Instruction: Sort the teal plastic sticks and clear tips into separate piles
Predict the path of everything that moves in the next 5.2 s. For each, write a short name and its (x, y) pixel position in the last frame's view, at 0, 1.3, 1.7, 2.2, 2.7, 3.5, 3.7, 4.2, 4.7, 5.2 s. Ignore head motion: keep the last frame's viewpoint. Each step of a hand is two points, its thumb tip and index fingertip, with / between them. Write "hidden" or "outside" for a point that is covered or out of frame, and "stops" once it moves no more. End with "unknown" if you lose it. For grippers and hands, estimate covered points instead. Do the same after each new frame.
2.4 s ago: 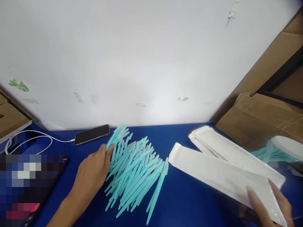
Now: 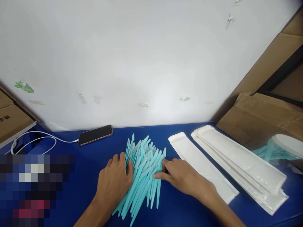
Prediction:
pile of teal plastic sticks: (142, 173) (139, 178) (139, 179) (140, 175) (141, 174) (141, 176) (144, 177) (149, 174) (147, 176) (144, 178)
left hand: (128, 160)/(125, 161) (128, 155)/(126, 145) (129, 156)/(128, 144) (139, 206)/(136, 178) (144, 187)/(142, 164) (132, 158)/(130, 142) (136, 165)/(134, 147) (146, 169)/(138, 152) (138, 166)/(134, 148) (135, 144)/(137, 137)
right hand: (155, 174)/(167, 177) (148, 179)/(147, 178) (151, 159)/(146, 154) (149, 136)/(140, 135) (146, 142)/(136, 140) unknown

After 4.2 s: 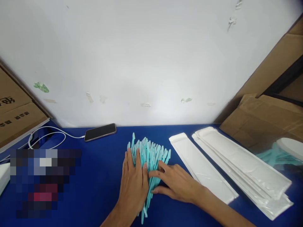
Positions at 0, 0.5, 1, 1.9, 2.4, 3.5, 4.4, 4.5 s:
pile of teal plastic sticks: (148, 170) (146, 172) (143, 174) (144, 175) (145, 173) (143, 167) (142, 163) (143, 161)
left hand: (145, 166)/(139, 149) (138, 162)/(134, 146) (136, 141)/(138, 136) (130, 159)/(129, 144) (141, 171)/(143, 149) (114, 135)/(120, 139) (138, 156)/(138, 139) (138, 149)/(138, 136)
right hand: (152, 192)/(148, 176) (160, 194)/(153, 178) (154, 213)/(151, 194) (166, 187)/(163, 175) (150, 173)/(150, 148) (170, 137)/(172, 147) (138, 188)/(140, 154) (139, 175)/(141, 147)

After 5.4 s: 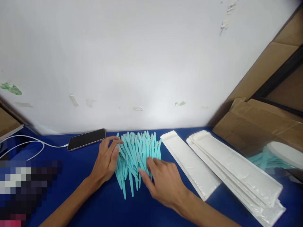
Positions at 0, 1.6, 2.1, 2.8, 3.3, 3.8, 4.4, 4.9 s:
teal plastic stick: hidden (161, 164) (165, 160) (157, 175) (171, 201) stops
teal plastic stick: hidden hidden hidden (167, 162) (167, 162) (167, 160) (157, 177) hidden
clear plastic tip: hidden hidden hidden (143, 183) hidden hidden (139, 225) (139, 225)
clear plastic tip: hidden hidden hidden hidden hidden (164, 149) (145, 179) (136, 172)
left hand: (117, 148)/(124, 142) (147, 218)/(151, 216) unknown
right hand: (142, 171)/(148, 171) (165, 158)/(170, 167) (165, 155)/(166, 160) (163, 170)/(160, 169) (165, 173)/(175, 179) (167, 160)/(172, 164) (161, 174)/(157, 171) unknown

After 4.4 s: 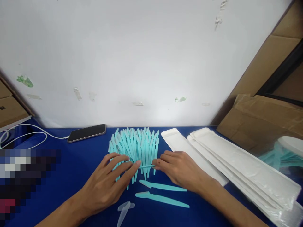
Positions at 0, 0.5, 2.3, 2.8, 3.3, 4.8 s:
teal plastic stick: (152, 166) hidden (162, 194) stops
few teal plastic sticks: hidden hidden (169, 155) (172, 143) (148, 159) (159, 170)
clear plastic tip: (139, 167) (130, 158) (132, 200) (127, 203) stops
few clear plastic tips: hidden hidden (164, 139) (159, 135) (132, 160) (134, 188)
left hand: (126, 170)/(140, 163) (121, 165)/(136, 158) (132, 188)/(133, 195) (126, 173)/(134, 170) (126, 165)/(134, 152) (130, 186)/(138, 183)

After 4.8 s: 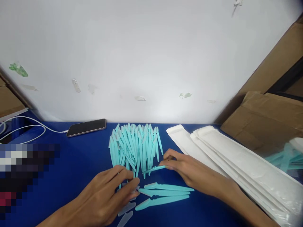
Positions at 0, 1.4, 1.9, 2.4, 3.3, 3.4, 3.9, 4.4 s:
teal plastic stick: (162, 201) (167, 210) (170, 209) stops
teal plastic stick: (169, 187) (164, 196) (167, 194) stops
teal plastic stick: (165, 193) (162, 205) (165, 203) stops
few teal plastic sticks: (162, 168) (162, 191) (164, 188) stops
small bunch of teal plastic sticks: hidden hidden hidden hidden (156, 145) (158, 145) (163, 138) (155, 146)
few clear plastic tips: (136, 186) hidden (132, 193) stops
right hand: (176, 165)/(159, 168) (163, 183)/(161, 184) (163, 157)/(158, 141) (146, 149)/(146, 132) (151, 143)/(160, 139) (154, 144)/(160, 139) (160, 146)/(163, 141) (165, 153)/(172, 157)

